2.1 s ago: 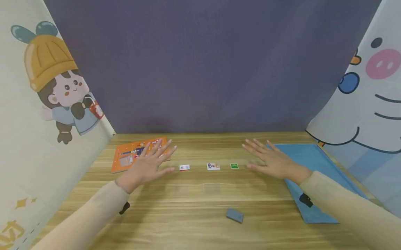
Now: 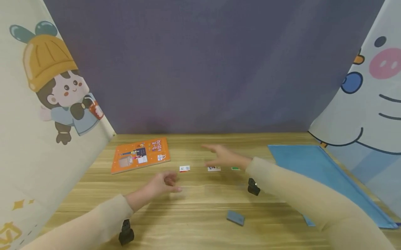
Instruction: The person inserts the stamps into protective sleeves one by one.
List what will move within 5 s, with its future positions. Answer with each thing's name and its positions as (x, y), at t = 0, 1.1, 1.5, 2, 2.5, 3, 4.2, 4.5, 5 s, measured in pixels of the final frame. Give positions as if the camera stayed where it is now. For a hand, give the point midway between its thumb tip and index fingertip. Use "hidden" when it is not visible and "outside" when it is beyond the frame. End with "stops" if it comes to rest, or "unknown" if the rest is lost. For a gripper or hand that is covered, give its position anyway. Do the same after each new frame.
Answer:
white and red stamp: (185, 169) (185, 169) (185, 168) (184, 167) (188, 155) (198, 143) (215, 132) (217, 130) (218, 130)
clear protective sleeve: (181, 190) (182, 191) (181, 191) (182, 189) (182, 174) (185, 157) (202, 136) stops
left hand: (180, 184) (183, 195) (183, 195) (183, 191) (183, 175) (185, 157) (205, 138) stops
right hand: (203, 155) (186, 171) (186, 172) (186, 167) (189, 155) (199, 143) (219, 133) stops

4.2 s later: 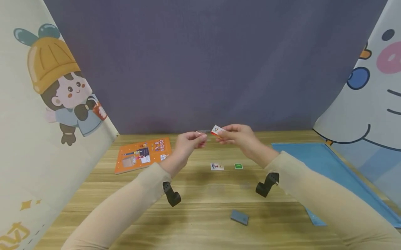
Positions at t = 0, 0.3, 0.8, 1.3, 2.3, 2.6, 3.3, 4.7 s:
clear protective sleeve: (204, 135) (205, 135) (205, 133) (208, 134) (211, 136) stops

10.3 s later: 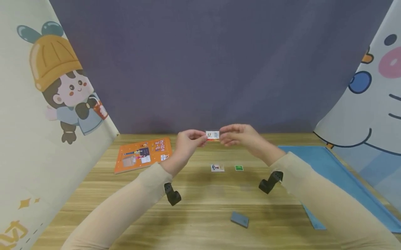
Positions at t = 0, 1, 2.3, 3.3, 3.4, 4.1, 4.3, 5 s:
white and red stamp: (212, 136) (201, 149) (188, 167) (185, 175) stops
clear protective sleeve: (212, 136) (201, 149) (188, 167) (185, 175) stops
left hand: (209, 137) (198, 150) (184, 168) (183, 177) (183, 177) (182, 177) (182, 177) (188, 168)
right hand: (222, 134) (207, 149) (194, 169) (191, 177) (191, 177) (191, 177) (191, 176) (202, 162)

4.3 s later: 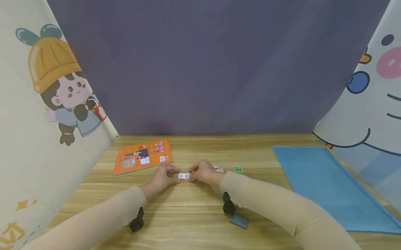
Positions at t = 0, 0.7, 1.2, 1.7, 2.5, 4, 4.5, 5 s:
white stamp with figures: (219, 169) (219, 169) (219, 169) (216, 169) (217, 167) (222, 154) (223, 148) (222, 143)
clear protective sleeve: (215, 191) (215, 191) (215, 191) (215, 191) (215, 191) (215, 190) (212, 174) (209, 157)
left hand: (181, 178) (187, 169) (203, 180) (207, 184) (213, 190) (213, 192) (212, 172) (210, 158)
right hand: (190, 177) (202, 163) (213, 164) (219, 170) (220, 168) (225, 152) (227, 146) (227, 141)

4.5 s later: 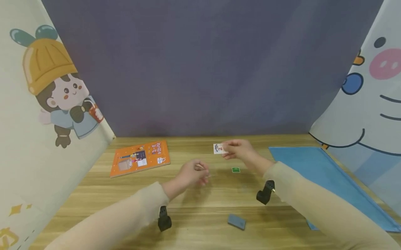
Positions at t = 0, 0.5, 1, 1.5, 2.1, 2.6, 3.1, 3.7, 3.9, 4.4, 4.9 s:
white stamp with figures: (221, 149) (220, 143) (222, 137) (223, 137) (221, 137) (220, 140) (218, 143) (216, 144) (217, 144) (218, 148) (218, 148)
clear protective sleeve: (210, 175) (207, 157) (205, 147) (203, 141) (203, 142) (205, 142) (204, 142) (205, 142) (206, 142) (208, 146) (209, 148)
left hand: (210, 173) (207, 159) (207, 149) (207, 145) (207, 146) (208, 145) (209, 145) (210, 145) (210, 145) (211, 148) (213, 150)
right hand: (225, 147) (225, 141) (227, 137) (227, 138) (226, 138) (225, 141) (223, 144) (221, 145) stops

